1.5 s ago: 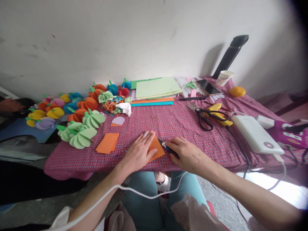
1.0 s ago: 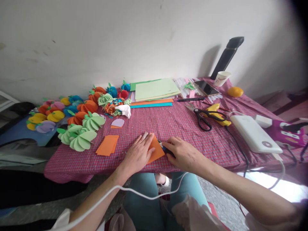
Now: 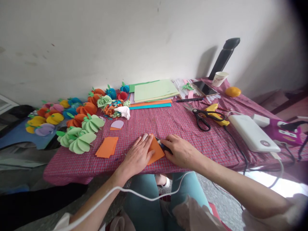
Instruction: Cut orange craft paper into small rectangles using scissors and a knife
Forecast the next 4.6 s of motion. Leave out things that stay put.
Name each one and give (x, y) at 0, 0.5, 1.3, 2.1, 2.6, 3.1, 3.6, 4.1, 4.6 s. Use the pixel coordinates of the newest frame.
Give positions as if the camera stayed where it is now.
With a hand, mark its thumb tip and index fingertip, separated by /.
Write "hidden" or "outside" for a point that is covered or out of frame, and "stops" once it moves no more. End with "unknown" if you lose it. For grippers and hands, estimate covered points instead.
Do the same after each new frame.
black and blue utility knife: (166, 148) (166, 147) (164, 145) (178, 114) (185, 118) stops
orange paper rectangle: (156, 151) (156, 151) hidden (154, 151) (153, 151) (151, 151) (152, 150) (153, 151) (152, 131)
right hand: (166, 150)/(161, 144) (166, 149)/(160, 142) (165, 147)/(160, 140) (178, 117)/(178, 111) (151, 139)/(149, 134) (150, 147)/(145, 135) (153, 140)/(148, 134) (153, 145)/(148, 140) (149, 128)/(149, 128)

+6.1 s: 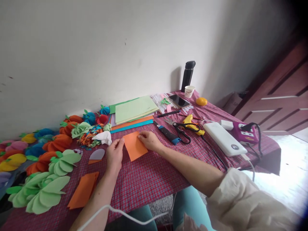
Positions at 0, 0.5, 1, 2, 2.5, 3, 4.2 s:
black-handled scissors: (180, 128) (180, 128) (180, 128) (176, 128) (168, 132) (154, 123) hidden
orange paper rectangle: (135, 146) (132, 149) (135, 151) stops
right hand: (139, 137)/(139, 140) (138, 137)/(139, 143) (141, 140)/(140, 136) (188, 124)/(190, 129) (181, 131)/(183, 135) (166, 124)/(167, 127) unknown

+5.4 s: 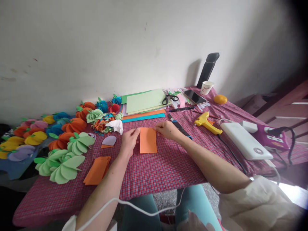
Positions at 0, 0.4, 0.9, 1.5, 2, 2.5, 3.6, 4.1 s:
orange paper rectangle: (148, 140) (147, 141) (146, 138) (153, 126) (162, 131) (161, 158) stops
orange paper rectangle: hidden hidden hidden (145, 143) (145, 143) (145, 141) (132, 125) (142, 143)
right hand: (155, 128)/(156, 133) (155, 128)/(154, 132) (157, 126)/(156, 129) (163, 118)/(162, 119) (166, 120)/(163, 121) (157, 129)/(156, 130) (140, 124)/(141, 122) (147, 137)/(142, 128)

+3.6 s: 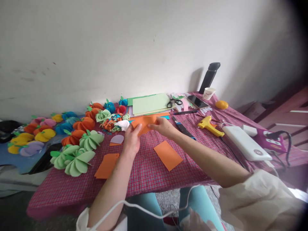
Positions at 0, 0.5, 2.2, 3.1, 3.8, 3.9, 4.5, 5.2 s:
black-handled scissors: (172, 101) (172, 101) (170, 97) (157, 121) (157, 137) (156, 137) stops
orange paper rectangle: (145, 123) (153, 139) (129, 124) (133, 125) (117, 124) stops
left hand: (141, 125)/(140, 120) (155, 142)/(155, 136) (135, 123)/(130, 118) (142, 127)/(138, 121) (127, 123)/(121, 119) (128, 123)/(123, 120) stops
right hand: (149, 123)/(149, 122) (156, 135)/(151, 128) (166, 101)/(168, 102) (154, 132)/(153, 123) (157, 144)/(152, 140) (157, 145)/(152, 142) (156, 145)/(155, 144) (156, 144)/(154, 145)

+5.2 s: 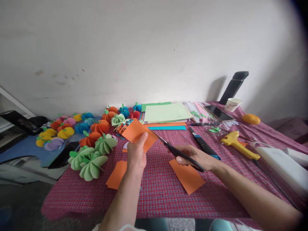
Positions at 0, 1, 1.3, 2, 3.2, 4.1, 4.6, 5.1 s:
black-handled scissors: (174, 151) (173, 150) (173, 149) (173, 148) (180, 137) (182, 141) (180, 144) (185, 150)
orange paper rectangle: (140, 135) (139, 135) (141, 135) (147, 137) (149, 138) (167, 154) (166, 157) (163, 152)
left hand: (148, 132)/(142, 127) (147, 132)/(141, 127) (148, 134)/(142, 128) (153, 136)/(148, 129) (156, 136)/(151, 131) (161, 140)/(161, 138) (161, 141)/(158, 142) (156, 137)/(154, 137)
right hand: (177, 161)/(173, 159) (176, 162)/(174, 160) (176, 161)/(175, 160) (176, 159)/(178, 160) (180, 144)/(177, 147) (181, 156)/(176, 146) (184, 159)/(176, 151) (191, 160)/(185, 162)

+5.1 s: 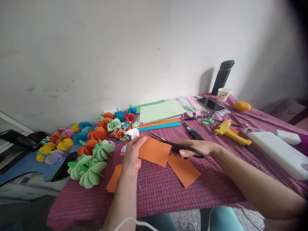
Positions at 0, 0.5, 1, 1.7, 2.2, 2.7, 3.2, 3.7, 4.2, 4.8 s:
black-handled scissors: (176, 146) (176, 148) (176, 148) (175, 148) (174, 147) (175, 129) (171, 137) (173, 134) (182, 133) (182, 133)
orange paper rectangle: (155, 151) (156, 152) (156, 152) (156, 153) (156, 152) (157, 150) (157, 149) (162, 154) (170, 144) (168, 146)
left hand: (147, 137)/(145, 138) (149, 137)/(147, 140) (148, 137)/(147, 139) (149, 137)/(148, 139) (149, 137)/(147, 139) (149, 137)/(148, 138) (149, 137)/(149, 136) (158, 141)/(158, 138) (162, 138)/(164, 137) (164, 145)/(166, 146)
right hand: (181, 155)/(178, 157) (180, 157)/(180, 159) (180, 157)/(181, 158) (179, 157)/(182, 158) (178, 154)/(181, 156) (174, 138)/(171, 135) (174, 143)/(172, 135) (175, 137)/(176, 137) (171, 141)/(167, 144) (173, 144)/(165, 142)

